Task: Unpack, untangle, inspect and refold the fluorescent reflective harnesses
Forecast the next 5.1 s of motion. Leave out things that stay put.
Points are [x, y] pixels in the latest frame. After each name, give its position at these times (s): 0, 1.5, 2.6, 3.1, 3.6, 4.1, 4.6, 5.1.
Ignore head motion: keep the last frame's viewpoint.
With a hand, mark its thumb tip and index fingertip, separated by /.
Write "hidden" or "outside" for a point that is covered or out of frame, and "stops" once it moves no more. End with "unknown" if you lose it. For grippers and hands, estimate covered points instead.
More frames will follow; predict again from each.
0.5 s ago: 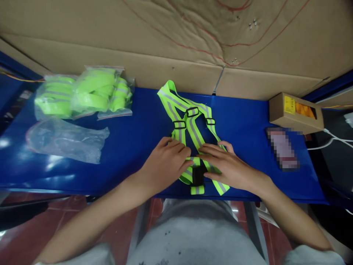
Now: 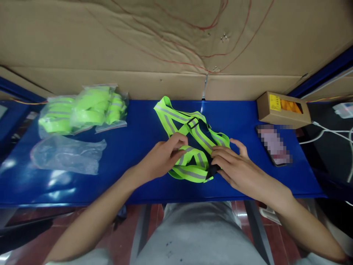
fluorescent green reflective harness with black buckles: [194, 138] [205, 138] [193, 139] [191, 138] [191, 137] [190, 137] [193, 137] [196, 135]
left hand: [185, 151]/[186, 147] [185, 146]/[195, 145] [191, 152]/[188, 143] [167, 168]/[174, 142] [167, 145]/[172, 141] [170, 138]/[175, 133] [168, 135]/[177, 130] [170, 147]/[173, 140]
right hand: [223, 166]/[213, 168] [252, 158]/[253, 147] [206, 142]/[197, 147] [203, 156]/[203, 151] [207, 151]/[204, 155] [207, 173]/[197, 151] [202, 150]/[201, 150] [209, 147]/[199, 146]

